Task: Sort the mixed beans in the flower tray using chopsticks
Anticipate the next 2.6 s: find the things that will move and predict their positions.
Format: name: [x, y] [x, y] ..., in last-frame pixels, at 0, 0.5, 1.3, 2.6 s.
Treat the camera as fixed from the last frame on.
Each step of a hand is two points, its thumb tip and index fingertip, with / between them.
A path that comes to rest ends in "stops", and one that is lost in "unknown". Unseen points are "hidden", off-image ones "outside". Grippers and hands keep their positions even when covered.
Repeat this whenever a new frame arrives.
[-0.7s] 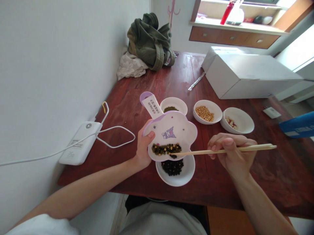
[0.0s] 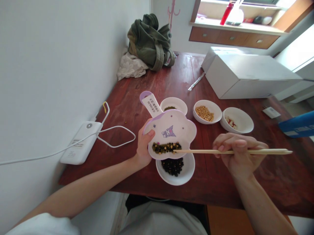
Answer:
pair of wooden chopsticks: [233, 151] [225, 151] [211, 174] [212, 164]
right hand: [235, 141]/[220, 154] [235, 146]/[216, 153] [199, 195]/[197, 183] [215, 166]/[200, 174]

